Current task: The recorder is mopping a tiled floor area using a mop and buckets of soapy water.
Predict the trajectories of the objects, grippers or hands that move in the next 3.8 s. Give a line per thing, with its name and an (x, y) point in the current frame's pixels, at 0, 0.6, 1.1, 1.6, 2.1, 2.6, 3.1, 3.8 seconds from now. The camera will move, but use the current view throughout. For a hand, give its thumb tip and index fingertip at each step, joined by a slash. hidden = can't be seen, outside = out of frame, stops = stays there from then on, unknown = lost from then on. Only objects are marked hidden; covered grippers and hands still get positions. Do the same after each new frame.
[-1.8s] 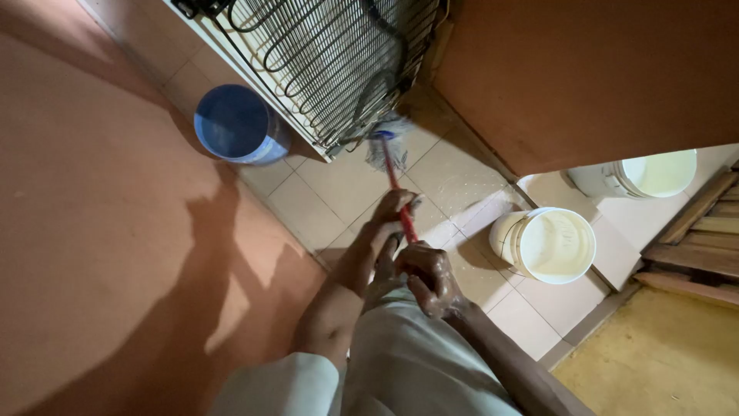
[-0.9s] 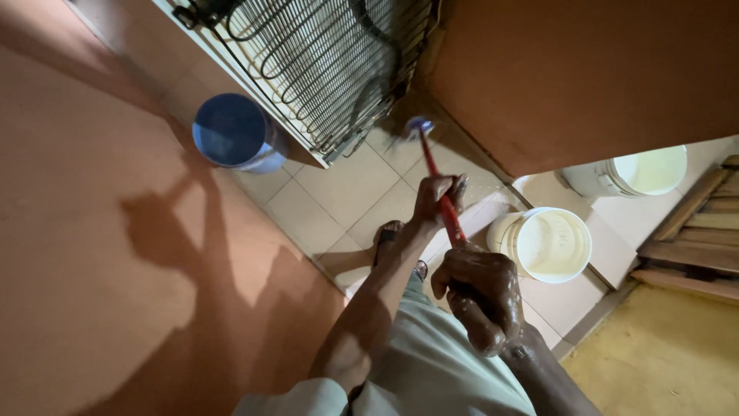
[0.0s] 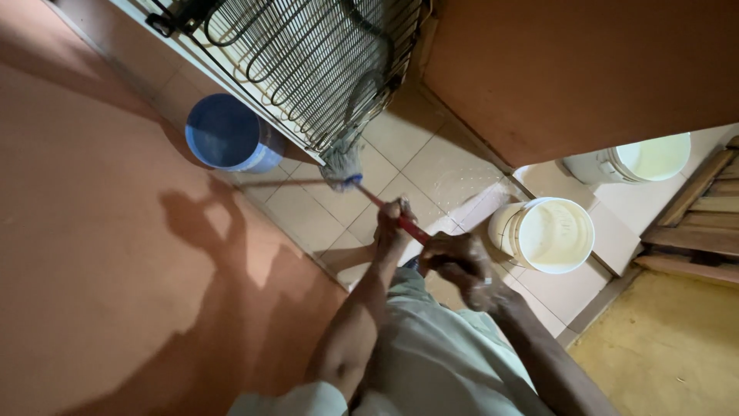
string mop with red handle: (379, 203) (370, 203) (378, 194) (379, 192) (344, 226) (371, 193) (411, 145) (426, 115)
left hand: (406, 203)/(404, 204) (399, 207)/(396, 221) (406, 198)/(404, 212) (405, 207)/(400, 215) (373, 218)/(371, 233) (391, 186)/(396, 196) (424, 164)/(421, 171) (438, 153)/(432, 159)
right hand: (446, 263)/(424, 269) (423, 277)/(412, 261) (434, 276)/(422, 273) (422, 284)/(393, 261) (399, 271)/(384, 268) (440, 222)/(426, 237) (454, 210)/(443, 205) (455, 159)/(440, 157)

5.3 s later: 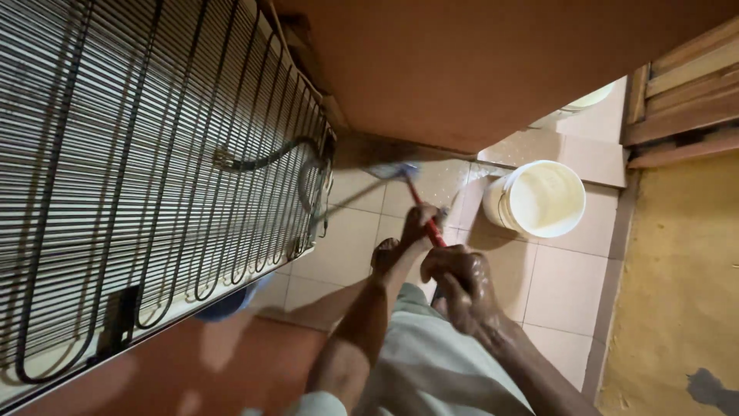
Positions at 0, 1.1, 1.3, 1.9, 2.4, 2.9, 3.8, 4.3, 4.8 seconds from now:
string mop with red handle: (418, 201) (393, 236) (388, 244) (389, 183) (378, 172) (390, 204) (391, 205) (385, 249) (409, 248)
left hand: (441, 219)/(434, 226) (427, 214)/(419, 230) (414, 212)/(413, 223) (402, 180)/(397, 192) (410, 176)/(407, 193) (430, 178)/(419, 200) (429, 200)/(420, 217) (424, 225)/(416, 245) (444, 222)/(438, 243)
right hand: (438, 280)/(432, 279) (481, 200)/(458, 199) (457, 187)/(442, 192) (454, 178)/(448, 186) (437, 184)/(425, 184) (482, 154)/(471, 168) (482, 225)/(459, 228) (480, 207)/(463, 208) (494, 231)/(501, 237)

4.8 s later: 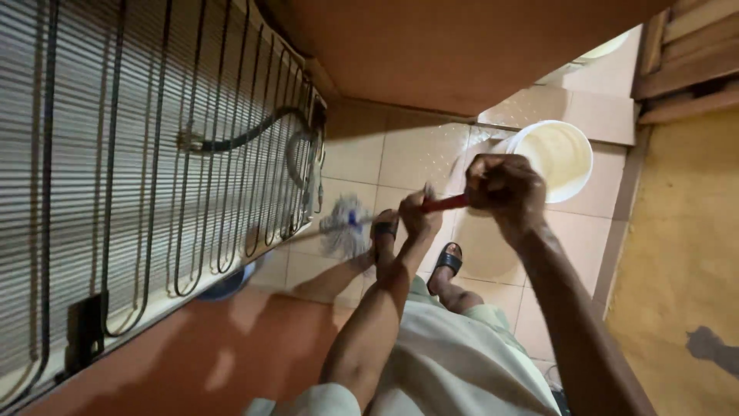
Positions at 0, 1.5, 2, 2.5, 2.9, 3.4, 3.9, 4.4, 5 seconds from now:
string mop with red handle: (396, 214) (483, 184) (496, 213) (526, 265) (530, 237) (534, 271) (528, 298) (529, 307) (519, 332)
left hand: (433, 186)/(429, 207) (490, 203)/(476, 209) (533, 229)/(505, 236) (546, 286)/(529, 277) (537, 245)/(535, 241) (561, 260)/(539, 272) (541, 283)/(529, 299) (471, 289)/(462, 303) (527, 301)/(521, 316)
right hand: (478, 190)/(486, 196) (547, 272)/(531, 262) (611, 291)/(577, 289) (623, 292)/(599, 288) (662, 272)/(625, 276) (687, 322)/(650, 325) (650, 373)/(625, 373) (532, 383)/(518, 385) (631, 356)/(621, 366)

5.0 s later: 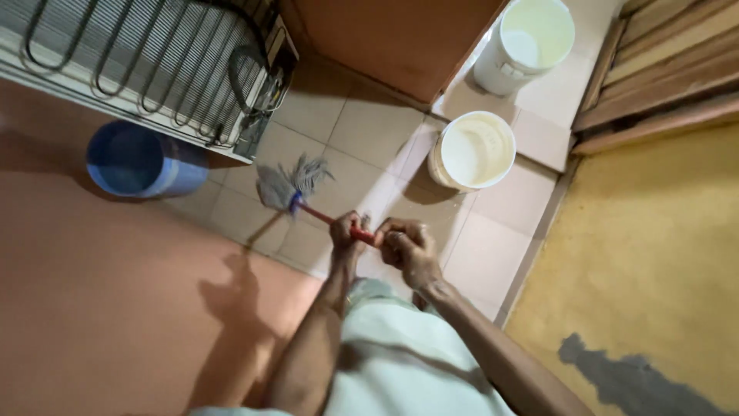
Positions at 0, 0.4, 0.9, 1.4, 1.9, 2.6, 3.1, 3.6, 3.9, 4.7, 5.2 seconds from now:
string mop with red handle: (329, 221) (376, 239) (295, 282) (299, 286) (303, 307) (310, 282) (269, 270) (240, 273) (235, 252) (312, 287) (324, 328)
left hand: (366, 217)/(355, 228) (391, 236)/(384, 235) (341, 252)/(340, 255) (317, 253)/(333, 260) (338, 222)/(353, 241) (360, 250)/(361, 255) (308, 241)/(309, 257) (298, 226)/(309, 246) (282, 222)/(285, 230) (371, 243)/(369, 259) (344, 273)/(358, 285)
right hand: (393, 240)/(381, 246) (404, 256)/(394, 264) (327, 304)/(314, 307) (334, 270)/(332, 273) (312, 200)/(319, 244) (355, 354)/(350, 343) (322, 295)/(313, 292) (320, 316)/(313, 319) (320, 266)/(309, 269) (331, 310)/(336, 304) (319, 304)/(313, 315)

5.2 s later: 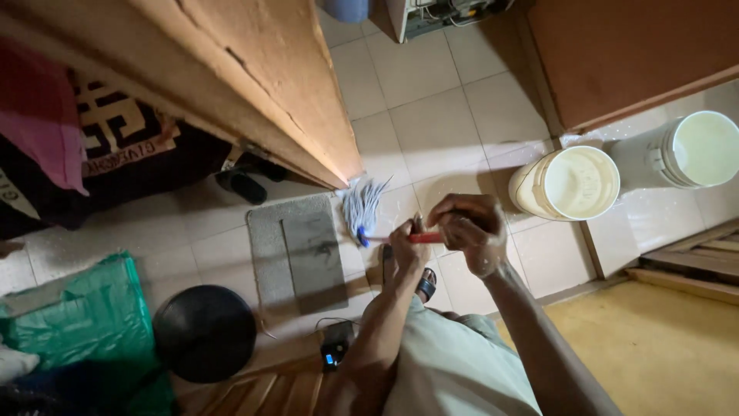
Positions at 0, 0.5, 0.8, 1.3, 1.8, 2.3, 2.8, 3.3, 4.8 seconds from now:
string mop with red handle: (389, 239) (385, 252) (374, 220) (383, 242) (377, 233) (375, 213) (373, 217) (399, 210) (421, 218)
left hand: (420, 215)/(418, 233) (411, 220)/(413, 233) (388, 203)/(397, 220) (414, 210)/(416, 233) (411, 204)/(417, 230) (406, 195)/(402, 215) (412, 200)/(406, 219) (435, 208)/(434, 219) (471, 226)/(456, 230)
right hand: (455, 222)/(436, 225) (430, 237)/(417, 240) (428, 269)/(418, 265) (447, 227)/(447, 208) (482, 274)/(461, 271) (448, 258)/(429, 261) (434, 254)/(419, 259) (437, 289)/(423, 288) (481, 263)/(465, 256)

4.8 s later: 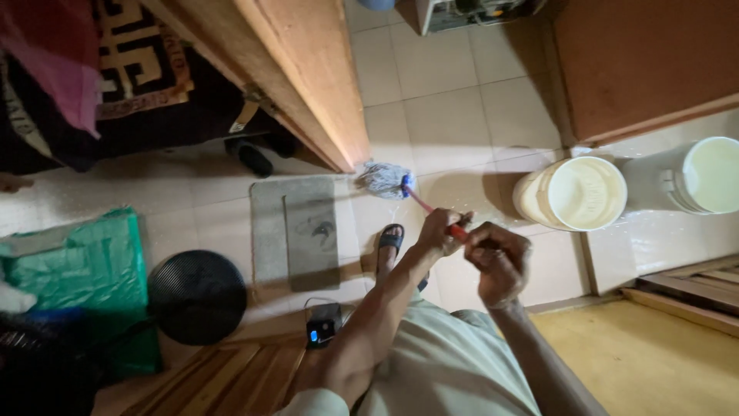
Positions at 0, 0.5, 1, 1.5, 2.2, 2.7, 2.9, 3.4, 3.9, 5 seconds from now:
string mop with red handle: (430, 209) (401, 199) (404, 205) (404, 203) (399, 235) (400, 198) (405, 196) (454, 191) (397, 218) (371, 292)
left hand: (478, 225)/(462, 229) (443, 200)/(431, 217) (450, 206)/(434, 227) (448, 193)/(438, 211) (438, 197)/(436, 218) (435, 184)/(432, 205) (435, 183)/(431, 202) (460, 198)/(452, 209) (431, 210)/(422, 222) (400, 257)/(400, 270)
right hand: (487, 255)/(472, 246) (467, 236)/(457, 237) (492, 253)/(483, 249) (491, 215)/(485, 209) (461, 164)/(446, 180) (488, 215)/(473, 214) (498, 217)/(482, 216) (520, 236)/(508, 245) (489, 243)/(482, 217) (422, 235)/(411, 244)

